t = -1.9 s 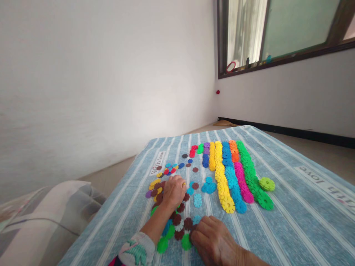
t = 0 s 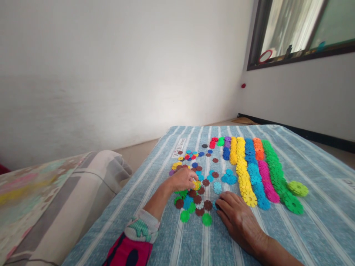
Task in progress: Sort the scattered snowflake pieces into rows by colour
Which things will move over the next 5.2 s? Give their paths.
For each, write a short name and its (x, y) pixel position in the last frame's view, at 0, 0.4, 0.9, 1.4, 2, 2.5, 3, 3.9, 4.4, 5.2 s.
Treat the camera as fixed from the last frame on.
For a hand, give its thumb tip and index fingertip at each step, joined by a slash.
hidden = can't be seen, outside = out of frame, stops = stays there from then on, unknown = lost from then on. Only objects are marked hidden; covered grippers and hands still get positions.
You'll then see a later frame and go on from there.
small yellow snowflake piece: (197, 185) (197, 184) (197, 185) (197, 185) (197, 184) (197, 182) stops

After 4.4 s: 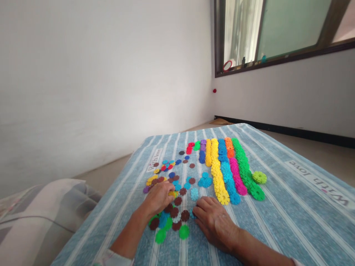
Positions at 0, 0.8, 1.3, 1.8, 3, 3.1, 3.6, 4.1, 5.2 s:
small yellow snowflake piece: (174, 194) (174, 195) (174, 196) (174, 195) (174, 194) (174, 194) (174, 194) (170, 197) (208, 162)
left hand: (171, 198)/(171, 199) (171, 199)/(171, 197) (170, 199)/(168, 198) (169, 199)/(171, 198) (170, 197)/(172, 197) (170, 198)/(173, 197) (171, 200)/(174, 197) (167, 199)/(166, 199) (206, 164)/(207, 164)

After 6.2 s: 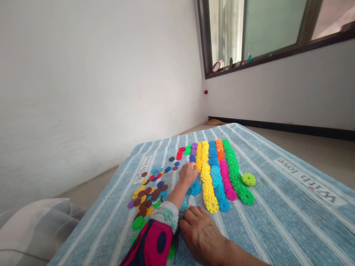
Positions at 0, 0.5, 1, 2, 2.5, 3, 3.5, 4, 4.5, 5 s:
small yellow snowflake piece: hidden (135, 196) (135, 196) (126, 204) (128, 205) (131, 204) (131, 202) (129, 201) (141, 188) (196, 173)
left hand: (196, 171)/(197, 169) (191, 171)/(193, 171) (139, 192)/(142, 192) (137, 195)/(135, 199) (136, 200)/(134, 201) (139, 203)/(136, 204) (138, 201)/(137, 202) (136, 196)/(135, 199) (146, 186)/(144, 190) (195, 173)/(195, 175)
right hand: (184, 232)/(184, 234) (185, 234)/(184, 236) (186, 236)/(184, 241) (187, 238)/(184, 241) (187, 238)/(183, 242) (186, 238)/(182, 240) (187, 238)/(181, 239) (186, 237)/(181, 238) (185, 236)/(184, 238) (185, 234)/(184, 235)

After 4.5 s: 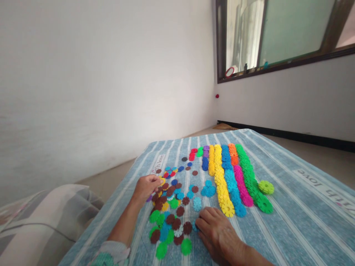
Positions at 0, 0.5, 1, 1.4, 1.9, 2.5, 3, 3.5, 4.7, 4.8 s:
small yellow snowflake piece: (162, 180) (212, 173) (213, 171) (212, 171) (211, 173) (212, 177) stops
small yellow snowflake piece: hidden hidden hidden hidden hidden hidden (159, 193) (156, 195) (150, 193) (148, 192)
left hand: (163, 180)/(161, 184) (209, 174)/(209, 176) (209, 173)/(210, 173) (208, 173)/(208, 170) (208, 175)/(209, 173) (163, 182)/(164, 184) (160, 192)/(161, 192) (153, 193)/(155, 193) (148, 194)/(147, 196) (147, 192)/(147, 194)

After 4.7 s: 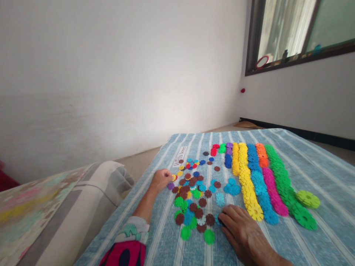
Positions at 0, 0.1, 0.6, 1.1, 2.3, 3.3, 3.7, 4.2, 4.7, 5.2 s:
small yellow snowflake piece: (173, 177) (172, 176) (169, 175) (177, 174) (180, 169) (236, 169) (236, 170) (236, 171) (236, 175) (236, 175)
left hand: (172, 178)/(171, 179) (171, 176)/(170, 178) (168, 175)/(168, 177) (175, 173)/(176, 175) (180, 170)/(179, 172) (232, 170)/(234, 170) (231, 170)/(233, 170) (231, 172)/(233, 171) (200, 173)/(202, 176) (180, 177)/(182, 179)

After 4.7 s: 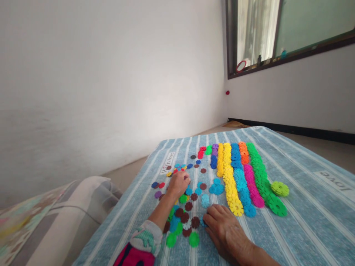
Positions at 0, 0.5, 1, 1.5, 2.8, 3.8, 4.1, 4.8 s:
small yellow snowflake piece: hidden hidden hidden (175, 184) (179, 191) (182, 187) (189, 190) (185, 191)
left hand: (188, 179)/(189, 181) (168, 185)/(171, 187) (176, 184)/(178, 183) (170, 183)/(173, 184) (183, 190)/(183, 191) (183, 188)/(180, 190) (189, 192)/(189, 193) (185, 192)/(183, 195)

